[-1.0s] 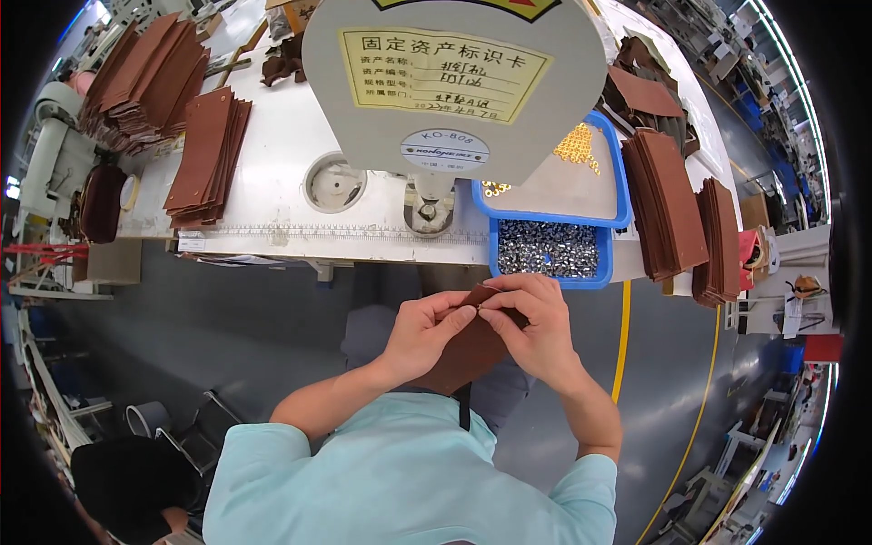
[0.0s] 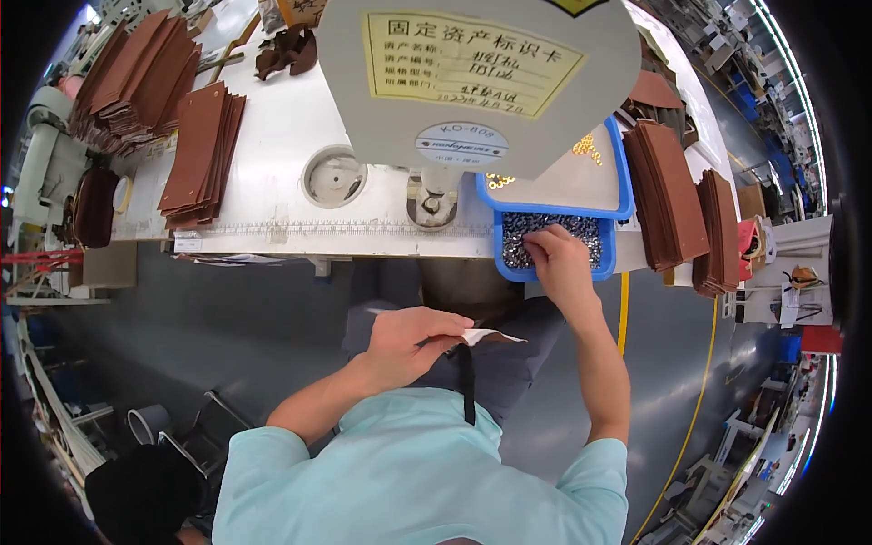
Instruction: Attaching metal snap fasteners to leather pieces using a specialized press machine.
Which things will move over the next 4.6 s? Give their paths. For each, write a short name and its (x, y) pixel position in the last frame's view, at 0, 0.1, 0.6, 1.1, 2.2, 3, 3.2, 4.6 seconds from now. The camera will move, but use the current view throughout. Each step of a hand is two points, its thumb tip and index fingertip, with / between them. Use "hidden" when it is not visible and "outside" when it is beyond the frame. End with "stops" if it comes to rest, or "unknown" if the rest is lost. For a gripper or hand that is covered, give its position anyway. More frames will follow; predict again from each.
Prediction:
brown leather piece with white backing: (470, 335) (453, 326) (457, 339) (456, 344) (460, 338) (473, 360) (467, 357) (449, 328)
left hand: (455, 333)/(457, 325) (456, 342)/(460, 338) (461, 371)/(466, 372) (462, 373)/(470, 377) (461, 361)/(468, 361) (483, 377)/(501, 333) (480, 379)/(498, 333) (451, 340)/(464, 291)
right hand: (530, 245)/(529, 238) (533, 246)/(533, 240) (491, 369)/(481, 364) (486, 374)/(481, 371) (481, 372)/(480, 355) (478, 366)/(485, 355) (475, 369)/(485, 358) (481, 313)/(478, 287)

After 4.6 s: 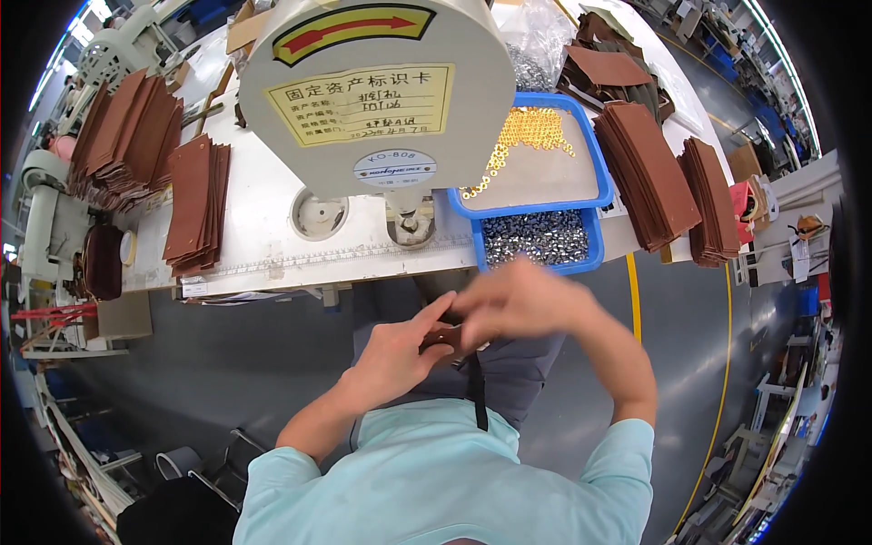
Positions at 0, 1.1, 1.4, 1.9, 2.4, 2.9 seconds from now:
brown leather piece with white backing: (444, 338) (458, 353) (457, 351) (455, 353) (467, 322) (459, 338)
left hand: (448, 349)/(455, 301) (439, 321)/(451, 309) (444, 323)/(458, 315) (454, 338)/(461, 327) (448, 355)/(462, 340) (446, 362)/(460, 360)
right hand: (472, 320)/(468, 295) (541, 160)/(538, 142) (483, 306)/(477, 274) (469, 326)/(466, 303) (523, 248)/(522, 239) (495, 333)/(488, 328)

